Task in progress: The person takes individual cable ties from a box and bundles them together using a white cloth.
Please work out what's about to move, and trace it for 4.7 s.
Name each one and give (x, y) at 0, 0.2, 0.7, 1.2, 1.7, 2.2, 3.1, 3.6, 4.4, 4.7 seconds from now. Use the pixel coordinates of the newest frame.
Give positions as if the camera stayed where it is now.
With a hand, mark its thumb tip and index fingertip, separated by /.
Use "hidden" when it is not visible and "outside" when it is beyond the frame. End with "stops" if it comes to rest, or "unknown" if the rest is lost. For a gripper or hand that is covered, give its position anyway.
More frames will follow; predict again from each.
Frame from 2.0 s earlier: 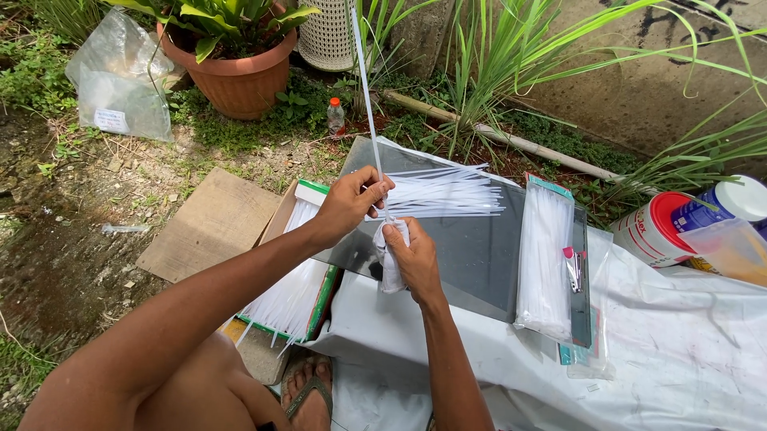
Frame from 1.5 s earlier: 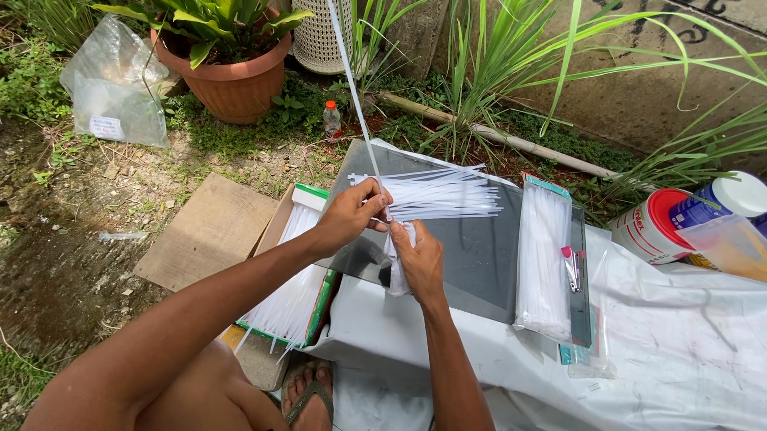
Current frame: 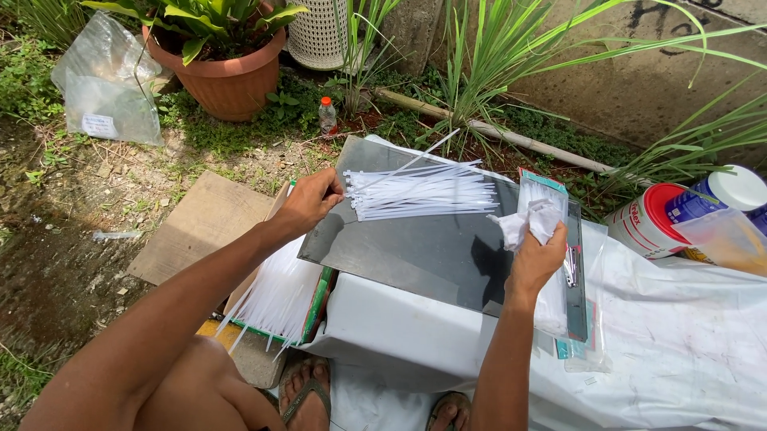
white cloth: (532, 224) (454, 235) (414, 245) (421, 244) (421, 244) (421, 244) (407, 245) (434, 250) (414, 248) (415, 248)
white cable tie: hidden hidden hidden hidden hidden hidden (278, 236) (383, 236) (442, 250) (424, 237)
left hand: (340, 198)/(339, 195) (350, 198)/(351, 194) (355, 210)/(361, 211) (333, 212)/(329, 208) (275, 253)/(272, 245) (289, 266)/(287, 259) (265, 259)/(266, 254) (366, 270)/(362, 273) (360, 226)/(362, 222) (358, 217)/(361, 217)
right hand: (528, 224)/(547, 213) (452, 231)/(455, 219) (411, 273)/(408, 232) (387, 247)/(407, 218) (372, 251)/(385, 226) (373, 251)/(385, 227) (406, 236)/(409, 226) (386, 222)/(378, 232) (413, 237)/(418, 242) (421, 233)/(426, 236)

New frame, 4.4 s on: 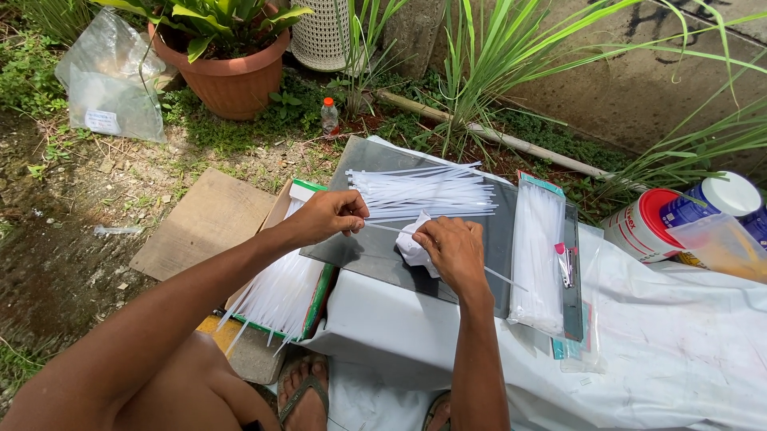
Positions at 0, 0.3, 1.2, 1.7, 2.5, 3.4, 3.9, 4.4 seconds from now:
white cloth: (416, 245) (416, 245) (397, 219) (394, 238) (381, 239) (417, 235) (414, 228) (435, 228)
white cable tie: (443, 248) (426, 235) (467, 154) (450, 171) (452, 137) (491, 205) (461, 172) (461, 213)
left hand: (363, 222)/(365, 219) (361, 214)/(364, 214) (390, 224)/(393, 227) (391, 231)/(391, 231) (389, 225)/(388, 223) (392, 235)/(391, 231) (385, 219)/(382, 216) (377, 226)/(372, 227)
right hand: (414, 234)/(419, 240) (423, 230)/(427, 234) (407, 231)/(399, 232) (401, 223)/(402, 225) (395, 224)/(395, 219) (442, 211)/(437, 213) (436, 214)/(429, 207) (457, 211)/(459, 206)

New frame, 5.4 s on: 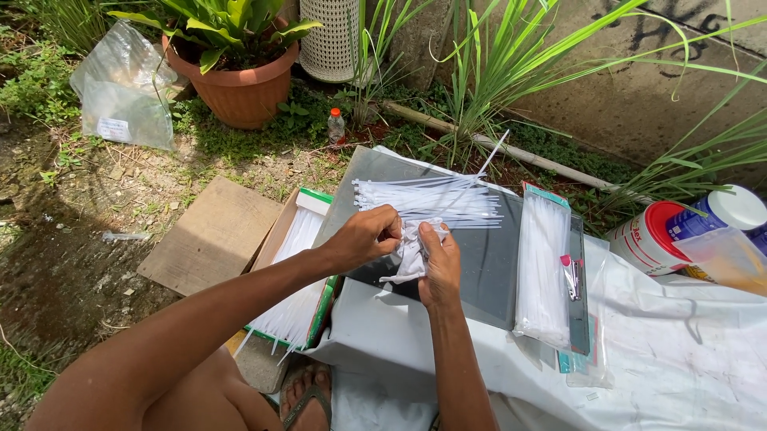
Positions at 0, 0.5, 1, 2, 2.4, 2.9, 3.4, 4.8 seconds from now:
white cloth: (412, 250) (447, 236) (446, 237) (400, 256) (475, 239) (519, 246) (413, 253) (412, 253)
white cable tie: (465, 192) (501, 209) (498, 209) (457, 197) (460, 227) (432, 200) hidden hidden
right hand: (424, 225)/(425, 223) (472, 222)/(473, 221) (467, 222)/(467, 216) (408, 228)/(410, 232) (496, 221)/(498, 217) (535, 225)/(539, 231) (403, 258)/(410, 256) (400, 259)/(405, 257)

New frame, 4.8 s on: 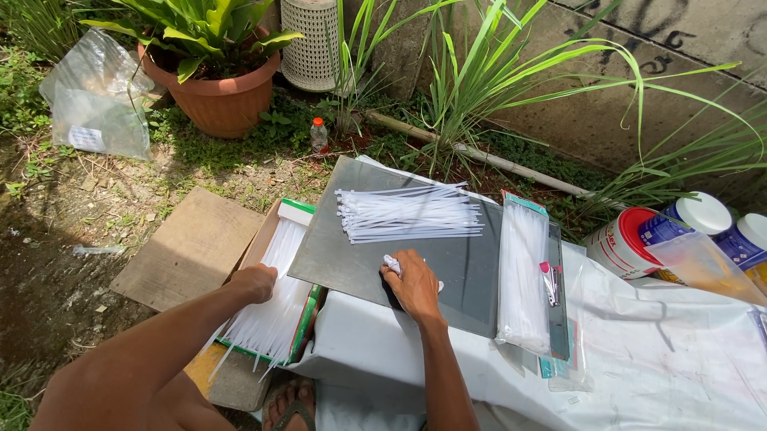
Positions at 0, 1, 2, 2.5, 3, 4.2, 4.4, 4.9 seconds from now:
white cloth: (397, 266) (403, 247) (378, 249) (389, 235) (394, 239) (472, 285) (493, 266) (385, 246)
white cable tie: hidden (345, 234) (368, 276) (382, 283) (412, 287) (415, 227) (409, 199) (441, 230)
left hand: (268, 291)/(268, 285) (320, 269)/(322, 277) (356, 282)/(362, 289) (369, 303)/(372, 312) (381, 217)/(384, 214) (332, 186)/(338, 180) (322, 177)/(326, 170) (374, 236)/(374, 230)
right hand: (385, 272)/(390, 270) (436, 236)/(420, 225) (393, 239)/(389, 230) (396, 237)/(406, 221) (390, 247)/(398, 228) (479, 265)/(477, 265) (510, 250)/(501, 248) (395, 237)/(387, 229)

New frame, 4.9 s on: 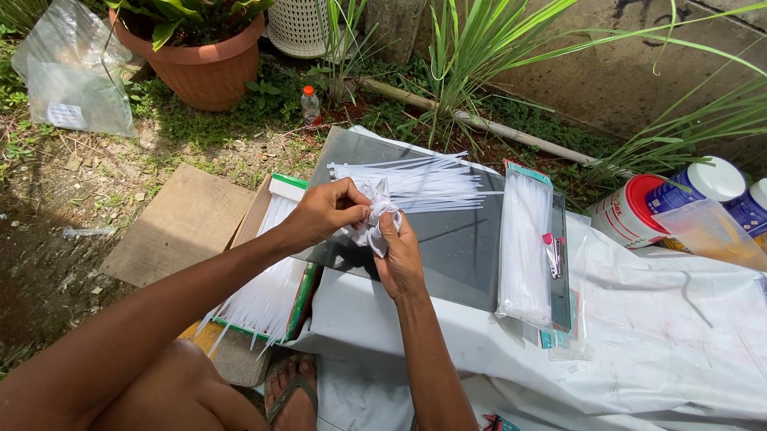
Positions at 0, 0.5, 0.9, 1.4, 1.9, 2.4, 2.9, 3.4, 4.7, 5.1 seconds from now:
white cloth: (379, 218) (399, 213) (508, 218) (378, 222) (409, 210) (398, 211) (439, 204) (521, 213) (523, 232) (423, 229)
white cable tie: (437, 200) (449, 191) (428, 201) (461, 167) (449, 182) (463, 164) (461, 192) (425, 205) (411, 206) hidden
left hand: (366, 208)/(367, 202) (373, 226)/(371, 221) (341, 210)/(340, 206) (368, 201)/(368, 204) (380, 219)/(380, 225) (376, 213)/(375, 220) (375, 225)/(370, 229) (345, 210)/(340, 214) (336, 203)/(335, 199) (346, 207)/(346, 201)
right hand: (389, 209)/(380, 201) (411, 204)/(412, 203) (534, 217)/(527, 209) (385, 210)/(384, 203) (414, 201)/(414, 200) (402, 201)/(401, 202) (453, 188)/(451, 188) (546, 203)/(547, 199) (545, 218)/(544, 225) (421, 234)/(427, 235)

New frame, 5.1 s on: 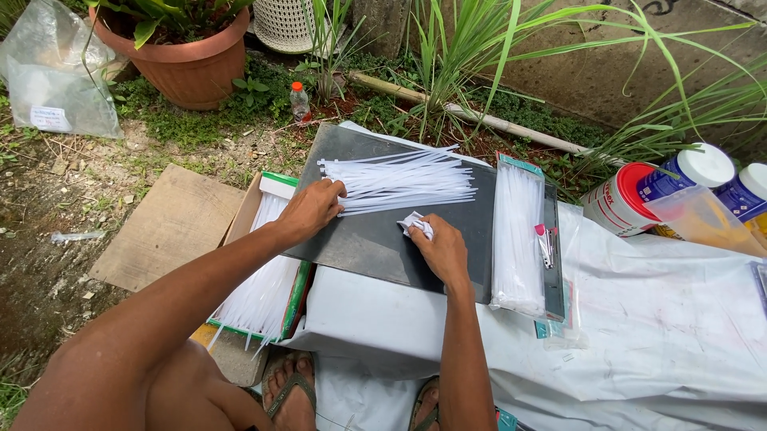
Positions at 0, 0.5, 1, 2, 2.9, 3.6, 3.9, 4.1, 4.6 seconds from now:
white cloth: (415, 225) (404, 224) (404, 222) (405, 224) (404, 211) (386, 242) (376, 237) (375, 236) (400, 247)
white cable tie: hidden hidden hidden (223, 256) (366, 250) (390, 290) (376, 282) (377, 295) (400, 228)
left hand: (337, 205)/(337, 199) (257, 225)/(253, 223) (261, 263)/(260, 256) (228, 252)/(225, 249) (354, 265)/(352, 264) (381, 197)/(385, 198) (378, 201)/(377, 199) (371, 201)/(369, 199) (335, 178)/(335, 177)
right hand: (413, 230)/(419, 230) (403, 235)/(409, 229) (400, 238)/(405, 232) (406, 238)/(410, 233) (422, 200)/(412, 191) (384, 225)/(388, 226) (389, 216)/(379, 220) (406, 209)/(374, 215) (397, 229)/(402, 236)

